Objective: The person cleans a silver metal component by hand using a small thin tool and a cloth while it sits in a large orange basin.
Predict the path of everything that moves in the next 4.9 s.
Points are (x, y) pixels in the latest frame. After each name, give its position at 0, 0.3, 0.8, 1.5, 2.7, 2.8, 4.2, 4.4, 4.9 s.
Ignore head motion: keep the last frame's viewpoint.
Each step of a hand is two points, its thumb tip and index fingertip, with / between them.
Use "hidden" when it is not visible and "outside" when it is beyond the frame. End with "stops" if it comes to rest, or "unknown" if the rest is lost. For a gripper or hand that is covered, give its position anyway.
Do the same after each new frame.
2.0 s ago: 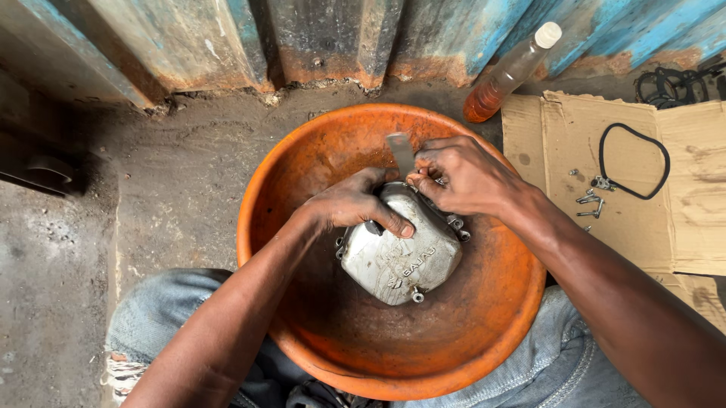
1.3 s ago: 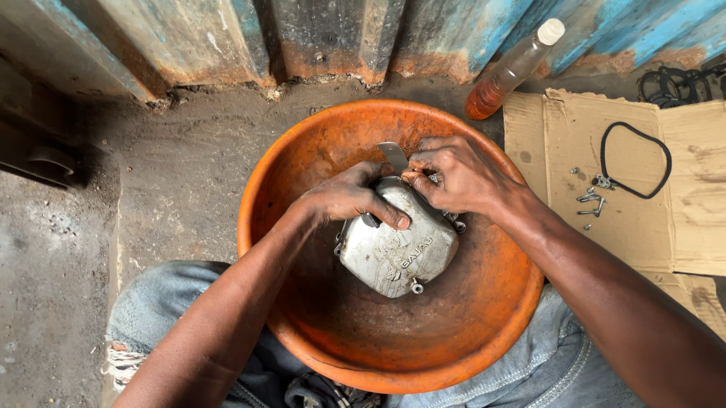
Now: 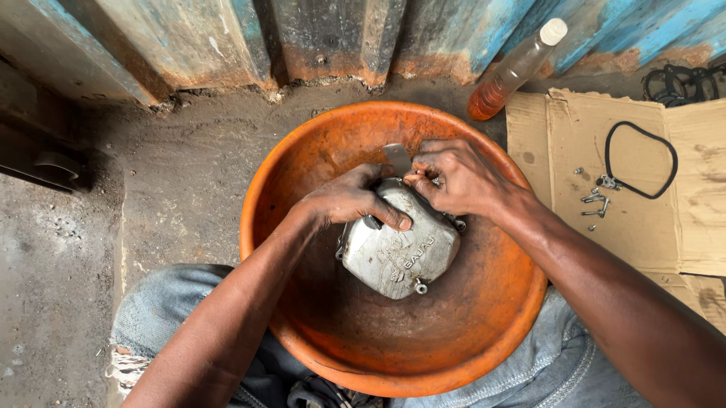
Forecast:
silver metal engine cover: (399, 241) (399, 239) (399, 242) (398, 243) (342, 229) (337, 242) (364, 245) (365, 251) (365, 251)
flat metal scraper blade: (399, 160) (407, 157) (406, 164) (405, 170) (405, 165) (389, 170) hidden hidden hidden
small wire brush: hidden hidden hidden hidden (435, 214) (423, 205) (388, 176) stops
left hand: (404, 224)/(405, 175) (404, 228)/(408, 187) (403, 224)/(401, 190) (402, 228)/(406, 182) (334, 234)/(353, 166) (324, 241)/(351, 181) (369, 229)/(383, 192) (369, 236)/(378, 201) (368, 234)/(375, 189)
right hand: (417, 180)/(415, 171) (420, 178)/(418, 168) (417, 181)/(408, 175) (425, 187)/(418, 180) (421, 197)/(413, 179) (441, 214)/(421, 191) (383, 184)/(391, 147) (382, 187)/(391, 164) (385, 186)/(394, 162)

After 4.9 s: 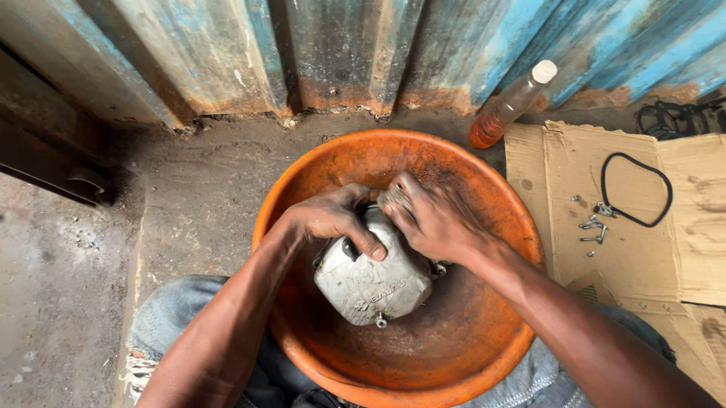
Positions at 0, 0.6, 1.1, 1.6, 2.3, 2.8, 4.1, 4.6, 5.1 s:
flat metal scraper blade: hidden hidden hidden hidden hidden hidden hidden (424, 216) (414, 171)
small wire brush: (397, 199) (400, 208) (420, 227) (423, 199) (403, 201) (407, 215) (437, 242) hidden hidden
left hand: (377, 253)/(385, 212) (370, 256)/(393, 216) (370, 253)/(399, 210) (358, 259)/(399, 216) (379, 252)/(394, 216) (375, 242)/(393, 206) (371, 204)/(390, 202) (383, 214)/(395, 209) (389, 198)/(385, 194)
right hand: (394, 209)/(403, 187) (401, 222)/(408, 189) (413, 235)/(408, 211) (413, 211)/(416, 195) (394, 210)/(393, 191) (402, 223)/(399, 202) (433, 228)/(422, 220) (445, 215)/(439, 222) (410, 200)/(412, 199)

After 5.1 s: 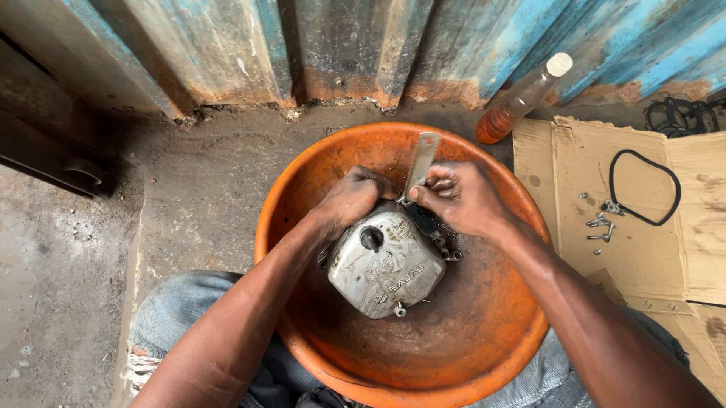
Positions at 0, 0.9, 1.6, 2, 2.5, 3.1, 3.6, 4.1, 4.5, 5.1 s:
silver metal engine cover: (386, 260) (386, 258) (385, 259) (384, 259) (384, 260) (386, 262) (385, 264) (379, 268) (373, 269) (379, 260)
flat metal scraper blade: (421, 165) (400, 184) (399, 182) (396, 182) (401, 183) (401, 184) (397, 189) (444, 158) (447, 162) (431, 187)
left hand: (395, 194)/(390, 190) (390, 193)/(390, 189) (392, 195)/(387, 186) (392, 194)/(387, 187) (395, 196)/(386, 187) (396, 195)/(388, 187) (394, 199)/(388, 193) (391, 205)/(397, 209) (396, 211)/(400, 210) (378, 196)/(379, 206)
right hand: (416, 196)/(418, 195) (412, 202)/(413, 191) (414, 205)/(413, 190) (411, 205)/(412, 192) (412, 205)/(414, 191) (414, 206)/(415, 198) (413, 209)/(409, 197) (428, 193)/(430, 187) (429, 189)/(429, 170) (419, 193)/(417, 181)

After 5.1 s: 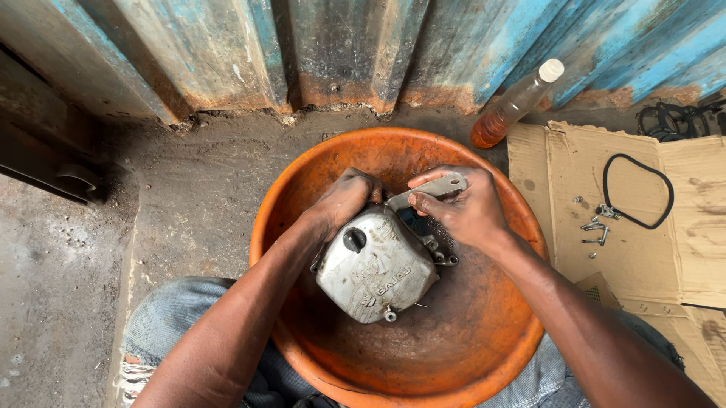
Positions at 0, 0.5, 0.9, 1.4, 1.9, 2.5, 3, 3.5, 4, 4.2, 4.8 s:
flat metal scraper blade: (427, 192) (419, 197) (422, 195) (416, 203) (431, 191) (408, 221) (413, 212) (413, 211) (419, 215) (428, 201) (428, 205)
left hand: (375, 200)/(375, 211) (381, 201)/(385, 206) (378, 195)/(381, 204) (380, 200)/(387, 207) (379, 200)/(384, 205) (381, 195)/(383, 206) (379, 197)/(383, 207) (380, 197)/(383, 206) (380, 192)/(383, 197) (379, 194)/(383, 202) (381, 198)/(384, 205)
right hand: (415, 198)/(412, 186) (418, 196)/(408, 186) (411, 202)/(407, 190) (412, 200)/(399, 193) (422, 199)/(411, 190) (413, 215)/(391, 203) (413, 210)/(398, 204) (416, 207)/(400, 202) (415, 211)/(404, 205) stops

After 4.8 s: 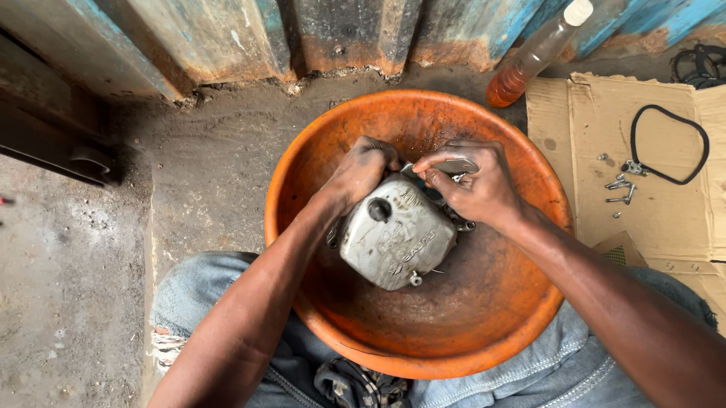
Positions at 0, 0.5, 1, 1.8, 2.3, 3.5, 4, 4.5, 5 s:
flat metal scraper blade: (442, 168) (444, 175) (432, 172) (426, 168) (432, 161) (432, 159) (435, 157) stops
right hand: (430, 169)/(419, 166) (433, 170)/(421, 168) (426, 171)/(415, 168) (416, 175)/(407, 164) (413, 172)/(407, 162) (419, 173)/(409, 163) (417, 171)/(406, 152) (421, 173)/(410, 160) (421, 171)/(411, 160)

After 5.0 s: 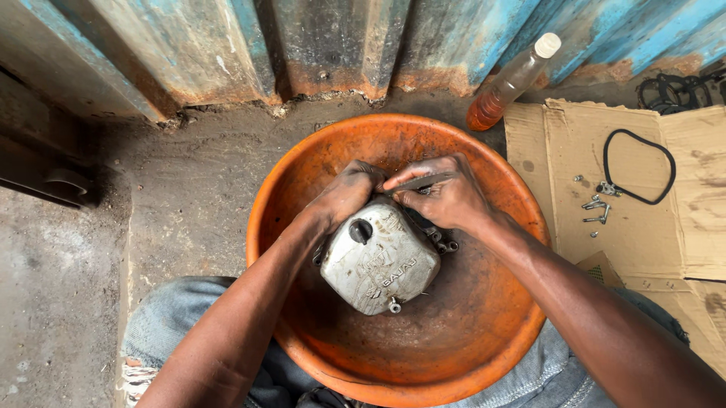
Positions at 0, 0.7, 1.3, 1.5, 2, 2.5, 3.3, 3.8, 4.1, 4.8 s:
silver metal engine cover: (379, 255) (377, 256) (380, 255) (378, 255) (381, 257) (381, 258) (388, 247) (385, 222) (377, 217) (375, 228)
flat metal scraper blade: (419, 184) (425, 174) (412, 174) (409, 177) (430, 160) (422, 166) (448, 147) (428, 143) (403, 150) (392, 165)
left hand: (379, 186)/(389, 186) (377, 189)/(384, 197) (380, 189)/(386, 195) (378, 188)/(379, 203) (385, 185)/(390, 196) (373, 148)/(394, 188) (394, 168)/(388, 189) (383, 160)/(382, 167) (371, 155)/(369, 165) (370, 172)/(372, 166)
right hand: (402, 195)/(392, 184) (406, 199)/(405, 190) (399, 190)/(398, 185) (400, 190)/(398, 188) (404, 182)/(407, 179) (395, 188)/(398, 182) (418, 163)/(412, 162) (401, 164)/(398, 157) (378, 177)/(380, 169) (374, 185)/(375, 176)

